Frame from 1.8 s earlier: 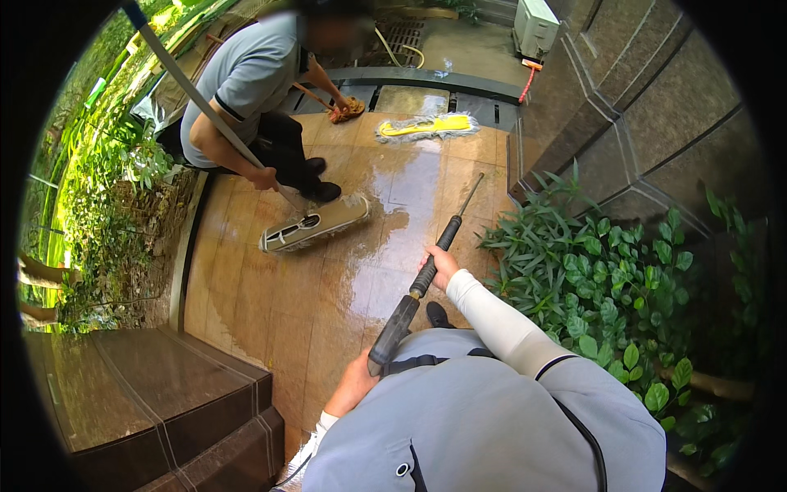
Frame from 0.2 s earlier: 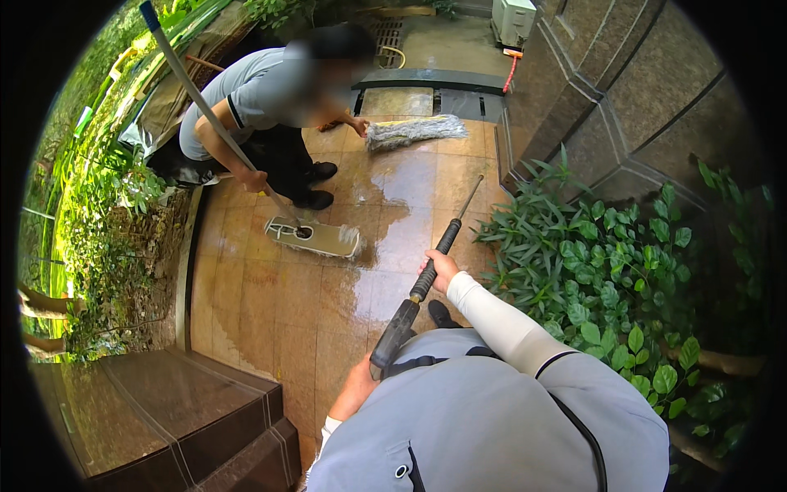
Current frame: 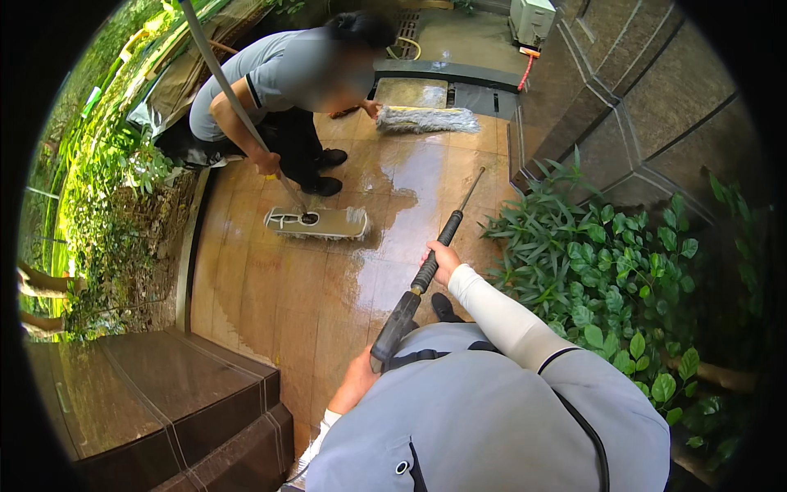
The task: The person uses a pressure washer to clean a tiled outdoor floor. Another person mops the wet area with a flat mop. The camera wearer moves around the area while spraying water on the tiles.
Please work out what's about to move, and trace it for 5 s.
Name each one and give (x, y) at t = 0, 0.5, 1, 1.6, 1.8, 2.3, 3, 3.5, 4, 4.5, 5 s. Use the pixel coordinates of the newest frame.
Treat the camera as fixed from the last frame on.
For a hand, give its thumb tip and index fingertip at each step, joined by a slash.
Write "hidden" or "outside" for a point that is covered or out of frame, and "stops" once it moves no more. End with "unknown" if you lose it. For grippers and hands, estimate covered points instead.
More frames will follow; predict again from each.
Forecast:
black pressure washer spray gun: (428, 269) (421, 271) (415, 265) (408, 170) (413, 146) (408, 132) (400, 129) (414, 127) (422, 128) (429, 130) (421, 134)
left hand: (393, 369)/(383, 346) (387, 368)/(378, 347) (378, 364)/(374, 342) (398, 256)/(390, 237) (405, 218)/(396, 203) (405, 185)/(398, 176) (410, 173)/(397, 167) (418, 171)/(407, 165) (416, 175)/(407, 170) (415, 180)/(410, 175) (410, 180)/(405, 177)
right hand: (428, 243)/(429, 246) (423, 243)/(425, 247) (416, 236)/(418, 239) (399, 158)/(401, 162) (403, 141)/(405, 145) (401, 129)/(404, 132) (390, 128)/(393, 131) (407, 124)/(409, 128) (417, 124)/(418, 128) (424, 125)/(425, 128) (416, 128)/(418, 131)

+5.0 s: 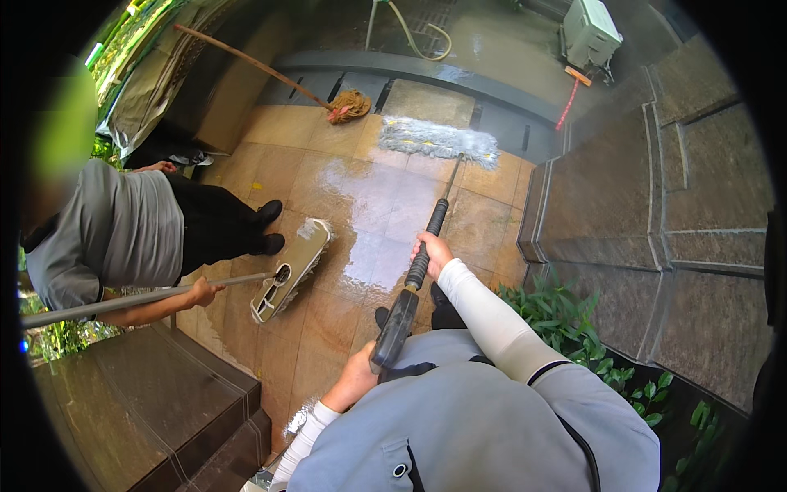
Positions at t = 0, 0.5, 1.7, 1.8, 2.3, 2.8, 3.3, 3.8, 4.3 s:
black pressure washer spray gun: (419, 266) (376, 262) (379, 261) (379, 261) (373, 261) (405, 267) (422, 269) (418, 265) (397, 269)
left hand: (390, 363)/(386, 351) (372, 365)/(365, 357) (374, 365)/(363, 354) (373, 366)/(363, 355) (371, 368)/(361, 356) (379, 365)/(375, 354) (384, 361)/(380, 352) (384, 363)/(379, 353) (374, 368)/(368, 359)
right hand: (418, 234)/(419, 238) (369, 233)/(371, 236) (372, 230)/(374, 233) (372, 230)/(374, 234) (365, 231)/(368, 234) (403, 236)/(405, 239) (425, 239)/(425, 243) (418, 234)/(419, 238) (394, 236)/(395, 240)

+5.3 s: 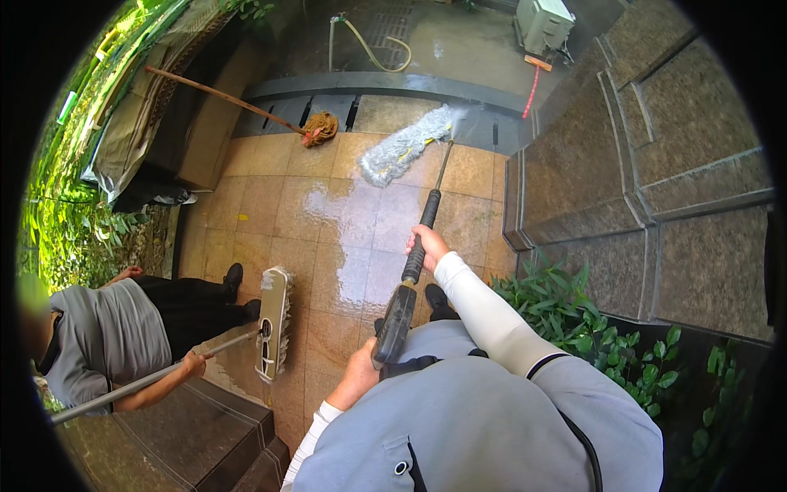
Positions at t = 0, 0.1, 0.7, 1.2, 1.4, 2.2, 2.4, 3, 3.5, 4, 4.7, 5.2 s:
black pressure washer spray gun: (414, 260) (415, 258) (395, 265) (388, 276) (383, 280) (369, 289) (369, 287) (372, 283) (360, 290) (378, 280) (376, 277) (364, 279)
left hand: (390, 358)/(388, 346) (389, 358)/(386, 348) (382, 366)/(375, 356) (374, 371)/(371, 365) (374, 376)/(370, 370) (374, 385)/(365, 380) (374, 383)/(365, 378) (373, 380)/(366, 373) (368, 385)/(361, 380) (370, 376)/(367, 370) stops
right hand: (413, 228)/(414, 232) (413, 227)/(414, 230) (391, 233)/(393, 236) (383, 245)/(385, 248) (378, 248)/(380, 251) (361, 259)/(364, 261) (360, 256)/(362, 259) (365, 254)/(368, 257) (351, 261)/(354, 264) (372, 249)/(375, 252) (368, 249)/(371, 252) (353, 251)/(356, 254)

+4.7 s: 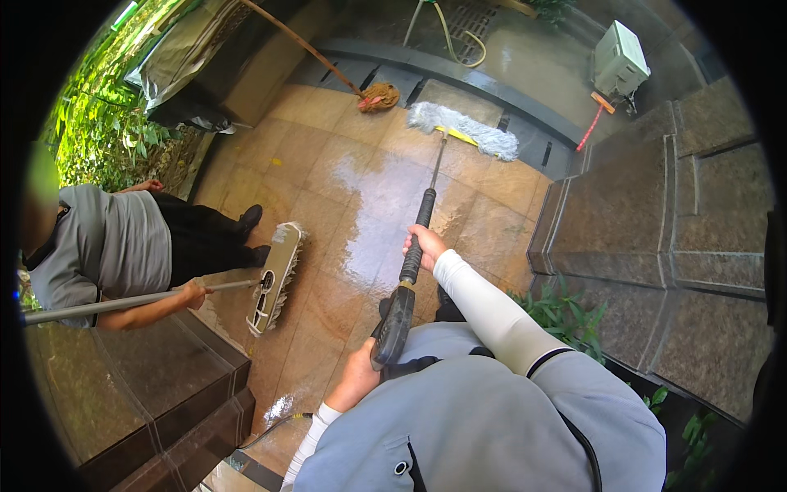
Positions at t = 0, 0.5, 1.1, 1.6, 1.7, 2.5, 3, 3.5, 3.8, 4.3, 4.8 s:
black pressure washer spray gun: (413, 257) (400, 255) (429, 234) (429, 228) (437, 234) (427, 248) (424, 250) (421, 256) (422, 275) (418, 280) (416, 263)
left hand: (387, 357)/(382, 348) (382, 357)/(376, 349) (404, 343)/(395, 329) (405, 339)/(399, 323) (404, 337)/(399, 322) (389, 352)/(383, 339) (388, 353)/(383, 340) (380, 365)/(377, 347) (368, 373)/(368, 353) (358, 374)/(360, 356) (364, 367)/(364, 352)
right hand: (410, 227)/(411, 231) (395, 224)/(397, 228) (424, 204)/(425, 208) (425, 199)/(426, 203) (433, 203)/(433, 208) (425, 218)/(426, 224) (423, 217)/(423, 222) (421, 226)/(421, 231) (424, 243)/(425, 249) (425, 251)/(424, 257) (419, 234)/(419, 239)

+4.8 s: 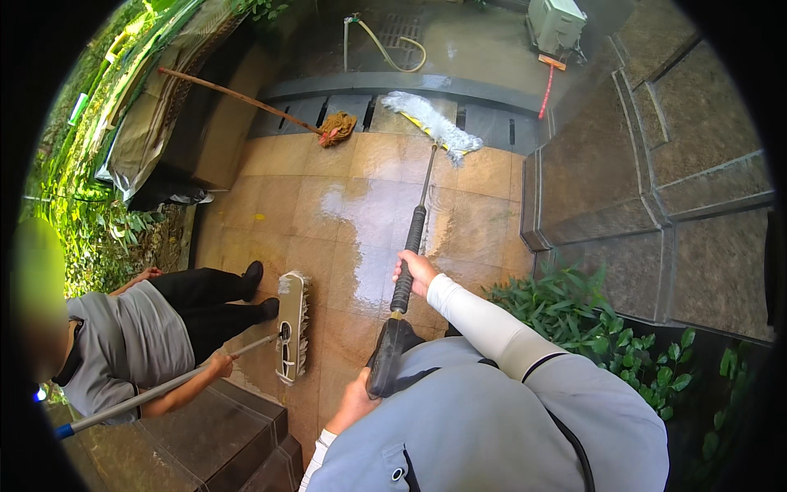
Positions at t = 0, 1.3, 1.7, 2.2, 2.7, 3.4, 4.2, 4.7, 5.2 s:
black pressure washer spray gun: (403, 283) (401, 262) (392, 265) (404, 265) (405, 268) (413, 278) (426, 283) (417, 279) (405, 274)
left hand: (380, 391)/(377, 377) (400, 370)/(391, 360) (397, 372)/(389, 363) (398, 375)/(390, 364) (401, 374)/(392, 365) (404, 384)/(396, 370) stops
right hand: (400, 254)/(401, 259) (390, 233)/(393, 238) (379, 237)/(382, 241) (393, 234)/(396, 241) (396, 237)/(399, 243) (406, 248)/(407, 253) (422, 252)/(423, 258) (411, 250)/(413, 255) (397, 244)/(399, 250)

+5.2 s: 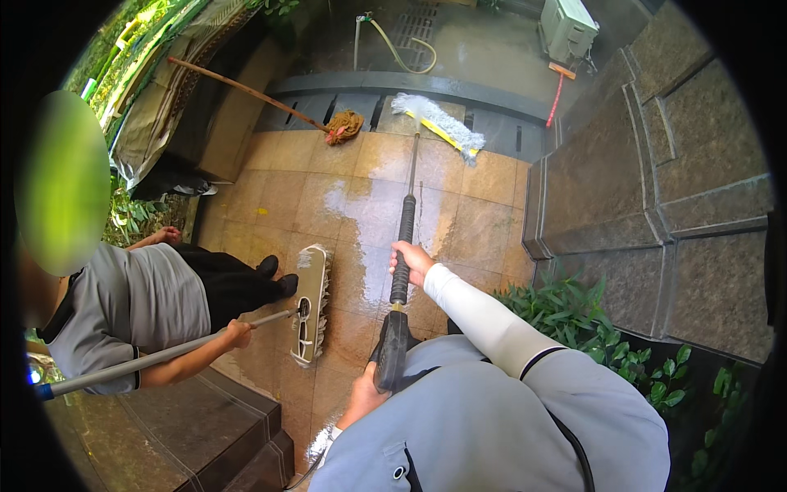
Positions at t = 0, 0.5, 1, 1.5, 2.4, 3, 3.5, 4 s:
black pressure washer spray gun: (401, 276) (400, 278) (401, 262) (401, 261) (393, 279) (425, 287) (418, 288) (411, 306)
left hand: (390, 385)/(383, 371) (386, 382)/(378, 369) (392, 371)/(384, 358) (393, 370)/(385, 358) (390, 389)/(383, 377) (403, 391)/(398, 379) (393, 396)/(386, 380) (378, 409)/(373, 391)
right hand: (395, 245)/(397, 250) (395, 247)/(396, 252) (394, 232)/(395, 237) (394, 230)/(396, 236) (386, 248)/(388, 254) (419, 259)/(419, 264) (415, 254)/(415, 261) (410, 275)/(411, 282)

